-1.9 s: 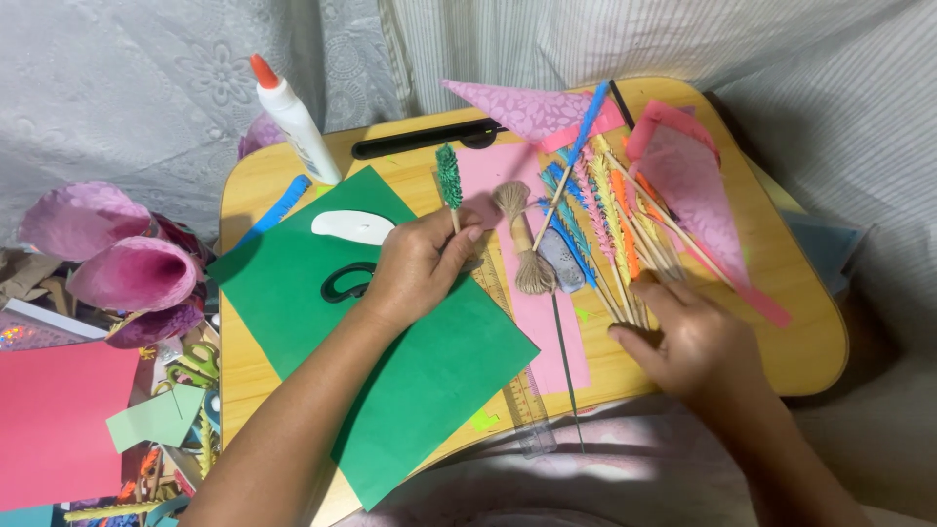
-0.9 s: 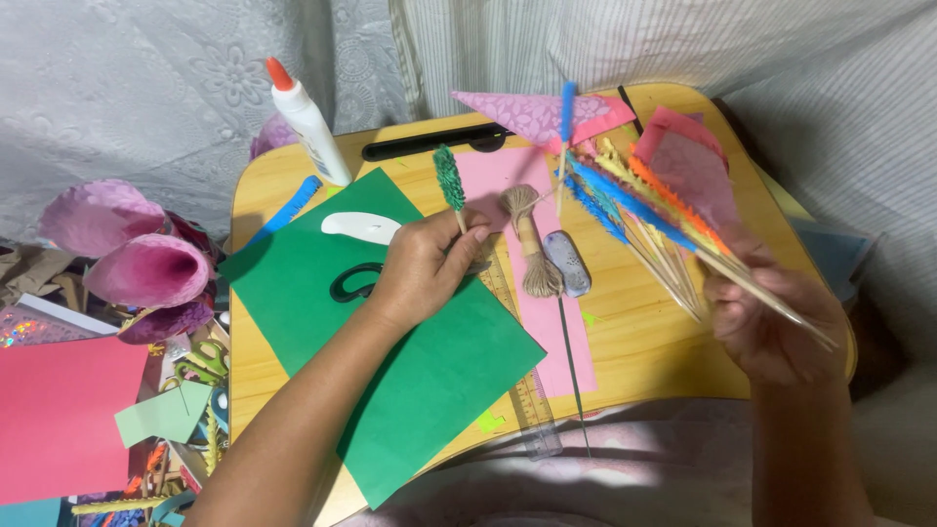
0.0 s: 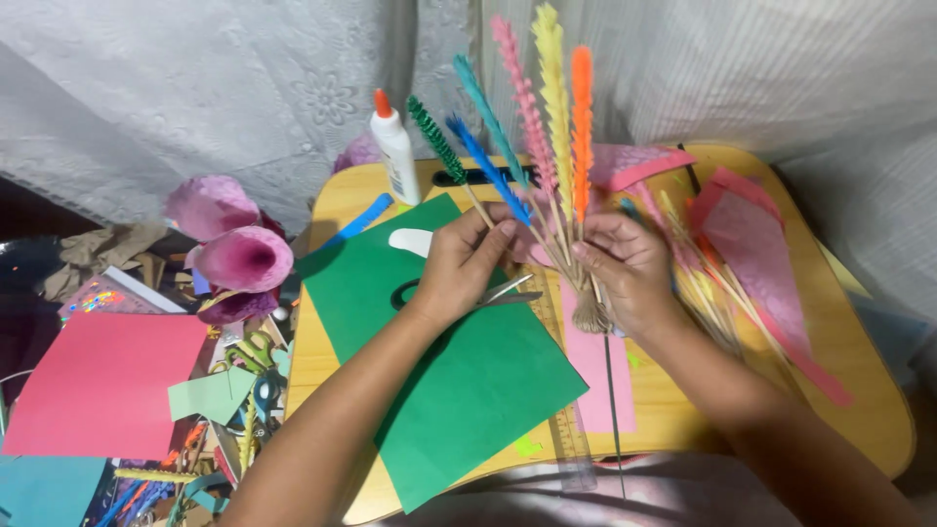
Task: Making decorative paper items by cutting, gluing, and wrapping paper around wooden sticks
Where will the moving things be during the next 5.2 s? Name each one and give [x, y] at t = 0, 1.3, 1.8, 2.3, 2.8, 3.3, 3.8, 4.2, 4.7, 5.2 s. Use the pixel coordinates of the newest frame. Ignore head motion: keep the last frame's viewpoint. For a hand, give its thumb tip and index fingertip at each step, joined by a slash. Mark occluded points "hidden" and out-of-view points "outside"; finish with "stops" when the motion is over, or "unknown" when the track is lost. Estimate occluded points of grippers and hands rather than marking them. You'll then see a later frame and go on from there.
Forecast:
green paper flower stick: [454, 168] [488, 179] [492, 182] [490, 185] [493, 189] [497, 189] [500, 189] [495, 168] [517, 155] [513, 156]
left hand: [513, 226]/[525, 223] [512, 244]/[512, 237] [508, 255]/[506, 250] [507, 257]/[503, 252] [509, 257]/[498, 260] [509, 258]/[498, 261] [512, 257]/[499, 260] [516, 246]/[498, 245] [522, 251]/[503, 244] [524, 249]/[501, 248]
right hand: [573, 245]/[583, 222] [538, 236]/[541, 219] [530, 246]/[537, 226] [526, 245]/[536, 223] [527, 245]/[539, 221] [526, 246]/[533, 219] [526, 248]/[531, 224] [528, 249]/[529, 224] [517, 255]/[516, 226] [523, 257]/[523, 231]

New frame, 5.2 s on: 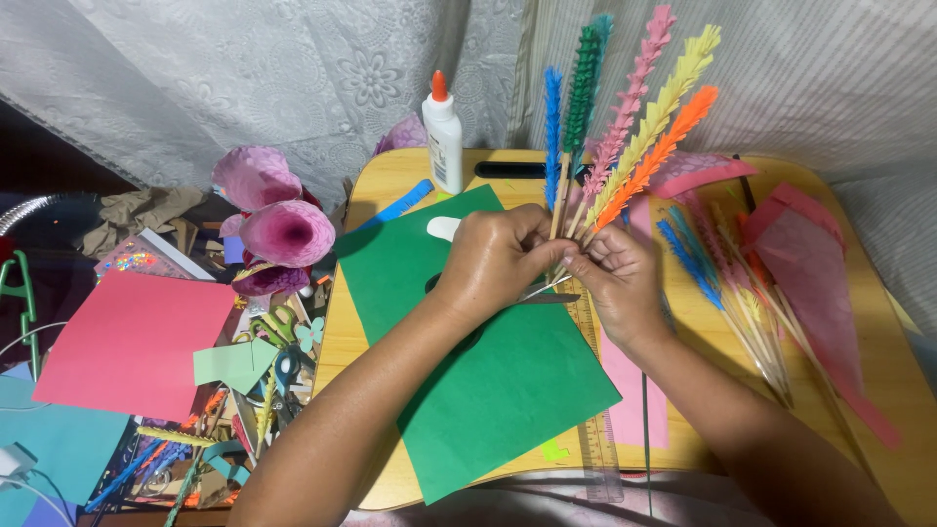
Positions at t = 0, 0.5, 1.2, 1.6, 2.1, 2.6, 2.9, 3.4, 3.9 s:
green paper flower stick: [570, 149] [566, 146] [565, 147] [554, 142] [525, 141] [556, 151] [560, 152] stops
bunch of colorful paper flower sticks: [611, 164] [610, 165] [609, 165] [630, 155] [858, 146] [693, 273] [693, 262] [714, 266] [692, 277]
left hand: [571, 247]/[547, 244] [569, 245]/[544, 245] [566, 245]/[543, 244] [565, 237]/[545, 237] [544, 216]/[534, 221] [548, 233]/[535, 234] stops
right hand: [563, 255]/[565, 229] [570, 259]/[572, 233] [572, 262]/[575, 235] [573, 247]/[583, 221] [794, 236]/[826, 236] [738, 348]/[744, 271] [743, 336]/[767, 281] [761, 339]/[778, 315] [694, 281]/[708, 261]

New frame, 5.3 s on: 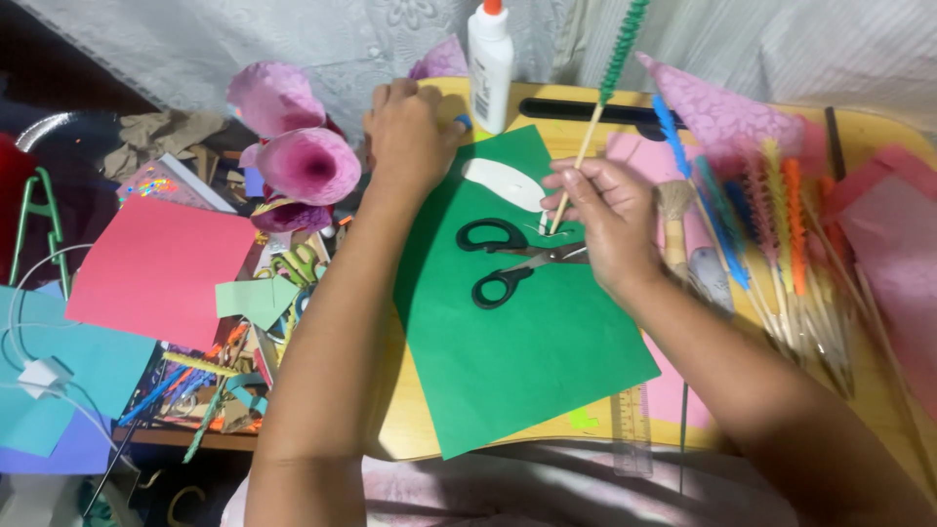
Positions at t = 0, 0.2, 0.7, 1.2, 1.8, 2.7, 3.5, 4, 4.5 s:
green paper flower stick: [602, 102] [601, 100] [602, 100] [624, 94] [616, 120] [620, 149] [573, 257] stops
blue fringed paper strip: [461, 122] [451, 121] [441, 75] [530, 40] [583, 83] [584, 128] [611, 135] [616, 182] [547, 179]
left hand: [463, 127]/[437, 104] [458, 128]/[445, 110] [440, 82]/[435, 82] [526, 67]/[511, 65] outside [574, 54]/outside [629, 48]/outside [622, 157]/[619, 114] [536, 140]/[531, 128]
right hand: [567, 174]/[557, 168] [565, 174]/[553, 166] [568, 174]/[562, 151] [584, 172]/[609, 141] [615, 191]/[590, 159] [568, 237]/[576, 173] [609, 205]/[577, 207] [548, 177]/[537, 166] [561, 155]/[557, 113]

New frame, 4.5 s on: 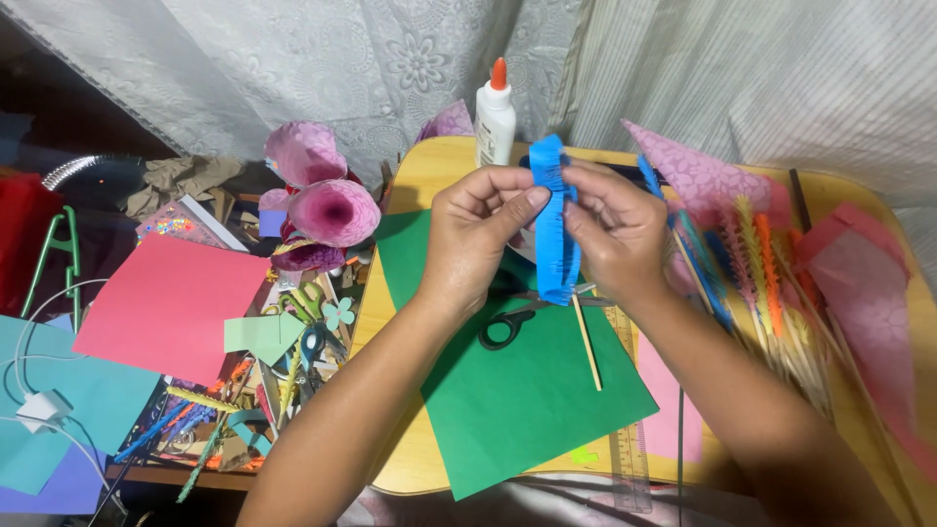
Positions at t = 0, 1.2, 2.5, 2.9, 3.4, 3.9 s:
blue fringed paper strip: [552, 227] [555, 233] [564, 235] [568, 192] [569, 191] [561, 193]
left hand: [542, 193]/[537, 182] [554, 209]/[556, 212] [575, 215]/[572, 201] [565, 200]/[561, 197] stops
right hand: [563, 206]/[560, 171] [567, 208]/[554, 160] [575, 183]/[608, 130] [575, 190]/[570, 169] [577, 186]/[568, 173] [585, 192]/[572, 182]

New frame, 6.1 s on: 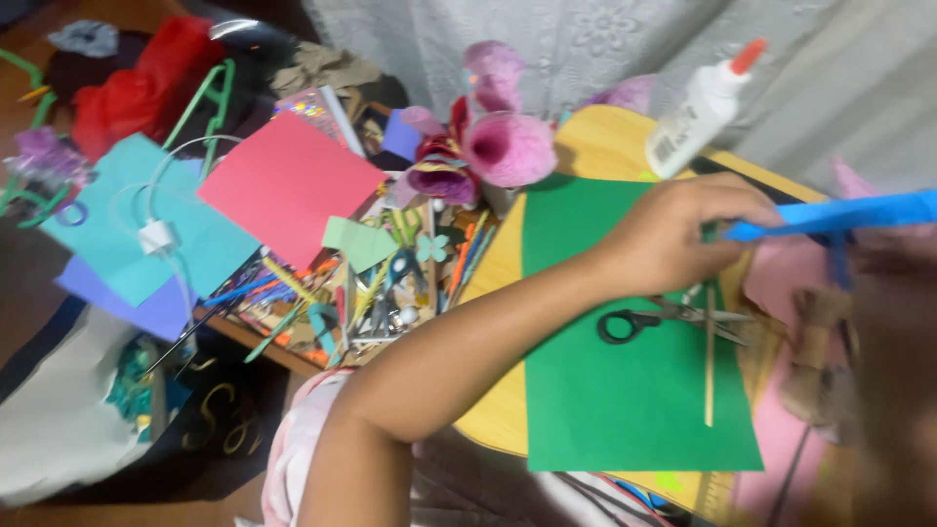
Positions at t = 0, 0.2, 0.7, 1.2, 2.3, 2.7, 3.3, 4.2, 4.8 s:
blue fringed paper strip: [842, 215] [912, 226] [929, 210] [919, 201] [874, 220] [909, 214] [906, 228] [869, 250] [886, 243]
left hand: [732, 244]/[781, 226] [770, 259]/[820, 231] [830, 280]/[838, 228] [761, 225]/[775, 207] [774, 250]/[794, 239] [767, 280]/[834, 261] [730, 286]/[826, 266] [808, 313]/[791, 292] [829, 304]/[811, 282]
right hand: [858, 213]/outside outside outside outside outside outside outside outside outside

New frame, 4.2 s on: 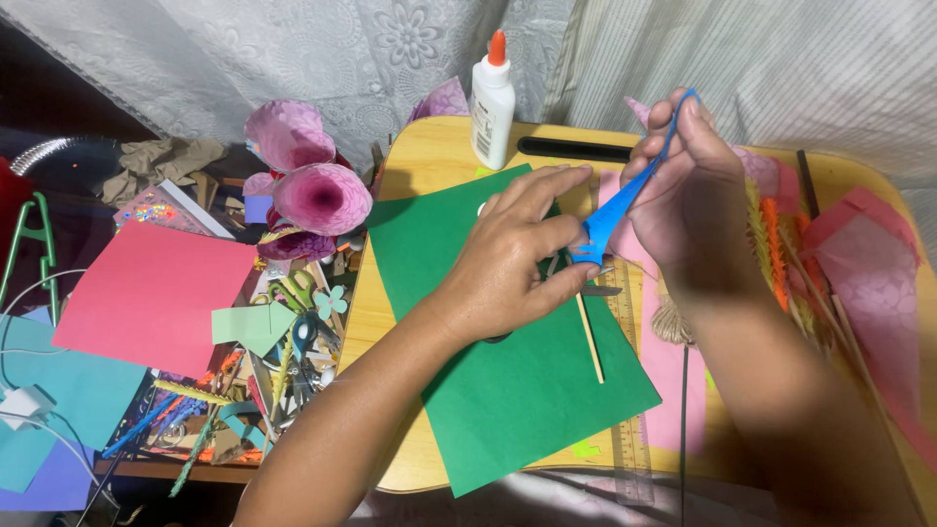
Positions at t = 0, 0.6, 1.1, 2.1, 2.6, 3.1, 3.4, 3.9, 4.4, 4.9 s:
blue fringed paper strip: [625, 198] [630, 190] [594, 211] [567, 250] [566, 200] [584, 187] [598, 168] [568, 194] [603, 195] [599, 172]
left hand: [596, 272]/[580, 258] [598, 264]/[579, 248] [583, 236]/[581, 224] [561, 239]/[563, 237] [552, 207]/[554, 216] [559, 215]/[554, 223] [558, 217]/[555, 223] [564, 215]/[565, 207] [535, 202]/[565, 217] [573, 237]/[567, 229]
right hand: [685, 103]/[680, 100] [689, 105]/[684, 104] [684, 113]/[683, 92] [597, 227]/[557, 209] [567, 212]/[573, 192] [610, 178]/[608, 190] [621, 173]/[608, 190] [577, 187]/[572, 185] [628, 145]/[605, 157] [658, 116]/[647, 116]

